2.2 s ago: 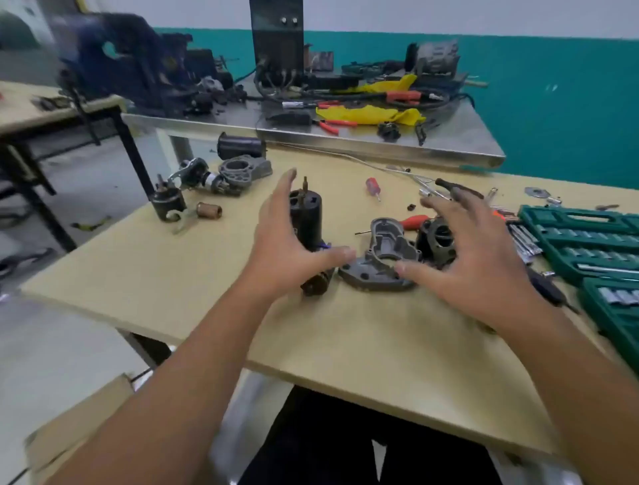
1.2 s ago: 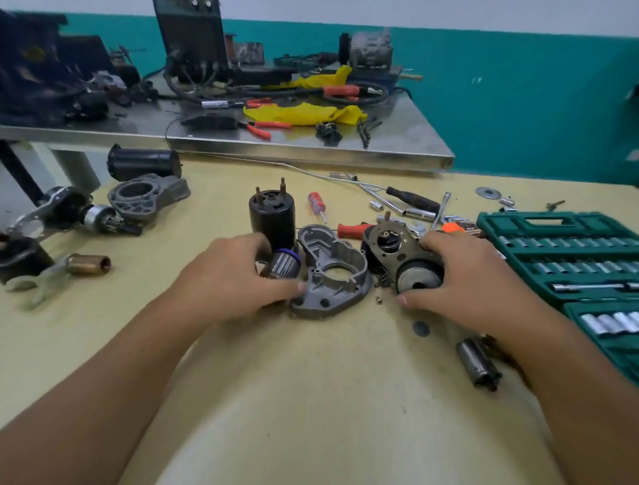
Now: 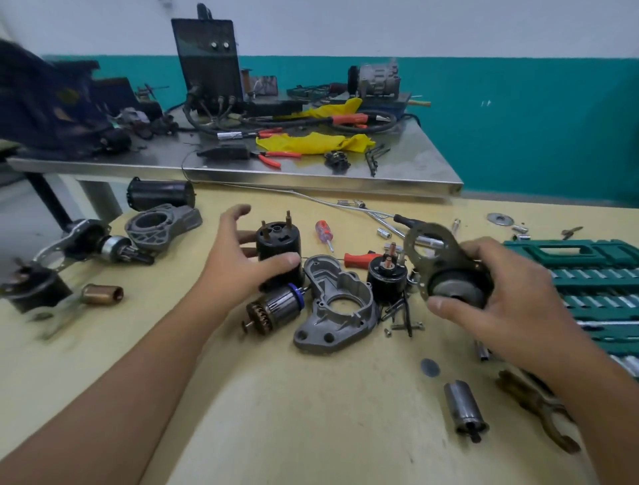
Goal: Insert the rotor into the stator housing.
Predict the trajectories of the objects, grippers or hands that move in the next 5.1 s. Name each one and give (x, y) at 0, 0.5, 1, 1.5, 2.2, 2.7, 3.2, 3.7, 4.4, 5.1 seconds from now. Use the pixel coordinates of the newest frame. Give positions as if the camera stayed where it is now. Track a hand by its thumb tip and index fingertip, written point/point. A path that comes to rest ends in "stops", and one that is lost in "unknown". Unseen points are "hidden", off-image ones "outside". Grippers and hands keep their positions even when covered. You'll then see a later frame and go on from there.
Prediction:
black cylindrical stator housing: (280, 254) (213, 222) (192, 220) (228, 231) (260, 247) (281, 258) (275, 268) (256, 254) (234, 249) (269, 266)
rotor with blue ring: (275, 309) (275, 309) (268, 311) (372, 244) (347, 261) (320, 267) (307, 264) (296, 251) (243, 250) hidden
pinion gear assembly with mounting plate: (449, 270) (438, 293) (450, 298) (450, 298) (450, 298) (450, 298) (450, 298) (450, 298) (450, 298) (421, 288)
left hand: (298, 258)/(257, 211) (177, 198)/(221, 202) (150, 200)/(202, 204) (181, 212)/(242, 212) (227, 218)/(277, 220) (256, 231)/(310, 244) (263, 229)/(314, 249) (243, 218)/(290, 239) (228, 212)/(262, 238) (302, 281)/(243, 222)
right hand: (429, 307)/(449, 266) (407, 318)/(425, 270) (254, 328)/(261, 291) (403, 221)/(329, 224) (318, 276)/(327, 244) (304, 280)/(345, 248) (316, 265)/(342, 262) (310, 255)/(338, 235) (378, 233)/(381, 231) (402, 329)/(420, 278)

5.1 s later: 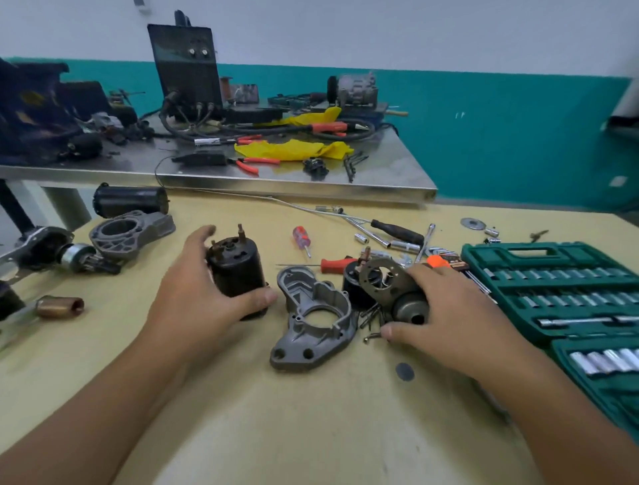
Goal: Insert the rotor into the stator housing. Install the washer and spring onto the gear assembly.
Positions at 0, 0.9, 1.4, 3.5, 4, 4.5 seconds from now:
pinion gear assembly with mounting plate: (397, 292) (464, 282) (446, 297) hidden hidden (297, 366)
black solenoid with copper terminals: (357, 283) (357, 283) hidden hidden (404, 318) (435, 302)
grey cast aluminium end housing: (315, 320) (318, 305) (309, 298) stops
left hand: (275, 287)/(214, 228) (333, 348)/(303, 313) (438, 323)/(393, 264) unknown
right hand: (377, 333)/(395, 282) (488, 239)/(457, 267) (486, 270)/(433, 265) unknown

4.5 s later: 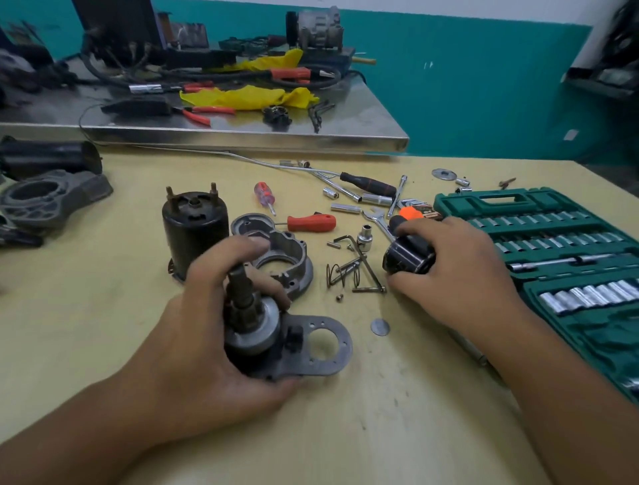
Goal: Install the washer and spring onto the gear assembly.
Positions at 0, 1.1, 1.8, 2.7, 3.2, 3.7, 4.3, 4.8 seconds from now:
pinion gear assembly with mounting plate: (262, 332) (239, 306) (295, 336) (237, 350) (214, 292) (228, 275) (225, 269) (224, 270)
black solenoid with copper terminals: (409, 254) hidden hidden (393, 272) stops
left hand: (303, 375)/(257, 233) (274, 357)/(270, 229) (310, 271)/(305, 260) (241, 301)/(236, 292) (279, 324)/(284, 319) (292, 314)/(292, 311) (284, 313)/(290, 312) (286, 320)/(289, 320)
right hand: (387, 276)/(393, 229) (326, 296)/(327, 286) (311, 287)/(301, 294) (254, 348)/(257, 348) (284, 333)/(275, 342) (286, 322)/(289, 333) (285, 325)/(276, 330) (285, 330)/(274, 330)

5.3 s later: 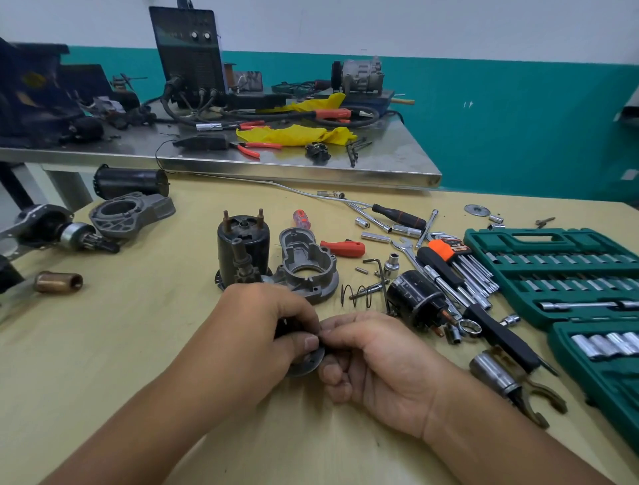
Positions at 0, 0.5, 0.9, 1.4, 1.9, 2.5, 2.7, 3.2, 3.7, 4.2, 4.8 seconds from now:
pinion gear assembly with mounting plate: (265, 282) (259, 286) (259, 285) (257, 281) (326, 337) (262, 329) (253, 335) (267, 339) (277, 333) (288, 340) (285, 343)
black solenoid with copper terminals: (415, 299) (415, 299) (415, 299) (415, 299) (415, 299) (415, 299) (415, 299) (415, 299) (415, 299) (411, 295) (364, 311)
left hand: (312, 344)/(324, 334) (296, 335)/(312, 338) (302, 324)/(317, 328) (311, 321)/(311, 328) (317, 304)/(315, 307) (302, 277)/(317, 288) (286, 274)/(305, 269) (312, 305)/(322, 299) (314, 299)/(321, 278) (315, 312)/(324, 307) (311, 324)/(312, 300)
right hand: (312, 344)/(304, 342) (310, 339)/(298, 336) (312, 340)/(297, 330) (311, 337)/(293, 328) (320, 326)/(322, 323) (305, 318)/(292, 311) (309, 310)/(296, 305) (328, 302)/(309, 297) (326, 308)/(312, 298) (386, 320)/(415, 290) (366, 347)/(353, 278)

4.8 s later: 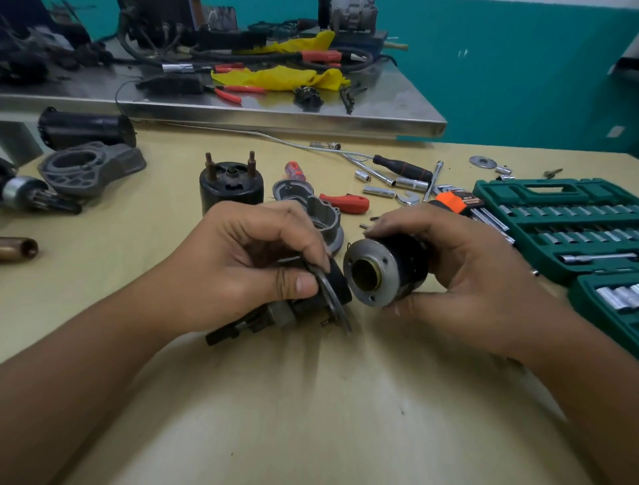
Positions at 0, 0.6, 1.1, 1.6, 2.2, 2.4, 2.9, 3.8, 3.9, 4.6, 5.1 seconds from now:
pinion gear assembly with mounting plate: (295, 308) (298, 310) (298, 311) (293, 310) (292, 311) (294, 310) (289, 306) (321, 281) (327, 279) (336, 256) (328, 232)
black solenoid with copper terminals: (386, 268) (381, 282) (382, 280) (383, 270) (381, 280) (376, 284) (374, 284) (371, 269) (375, 265) (382, 262) (369, 316)
left hand: (325, 286)/(323, 258) (325, 280)/(328, 249) (325, 276)/(318, 251) (323, 270)/(321, 251) (326, 276)/(324, 254) (324, 279)/(325, 251) (321, 277)/(325, 244) (327, 249)/(331, 234) (329, 245)/(335, 228) (353, 268)/(354, 220) (347, 306)/(377, 263)
right hand: (385, 309)/(372, 230) (367, 310)/(357, 244) (367, 301)/(365, 237) (368, 306)/(376, 231) (376, 343)/(363, 239) (396, 282)/(375, 245) (389, 329)/(371, 239) (368, 268)/(364, 245) (385, 255)/(363, 244) (386, 249)/(363, 253) (345, 354)/(347, 237)

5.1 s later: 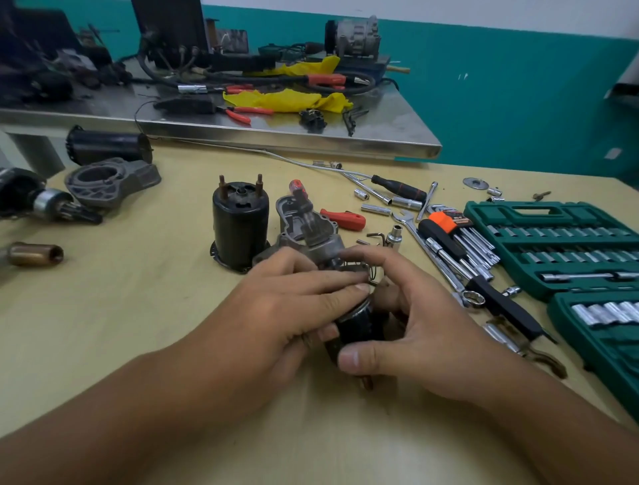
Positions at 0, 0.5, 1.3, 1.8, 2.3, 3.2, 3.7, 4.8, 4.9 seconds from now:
pinion gear assembly with mounting plate: (324, 248) (319, 258) (356, 237) (332, 233) (330, 234) (347, 218) (356, 220) stops
black solenoid with copper terminals: (357, 323) (347, 325) (341, 318) (329, 322) (332, 317) (339, 303) (343, 305) stops
small silver screw: hidden hidden (355, 277) (342, 274) (350, 278) hidden hidden hidden hidden
left hand: (339, 314)/(367, 276) (351, 326)/(337, 308) (328, 293)/(305, 292) (315, 304)/(336, 294) (336, 322)/(323, 269) (351, 296)/(338, 271) stops
right hand: (336, 356)/(341, 253) (327, 361)/(338, 281) (313, 350)/(351, 279) (308, 357)/(340, 267) (312, 348)/(345, 264) (366, 262)/(360, 263) (361, 258)/(355, 254) (384, 264)/(354, 263) (383, 260)/(351, 262)

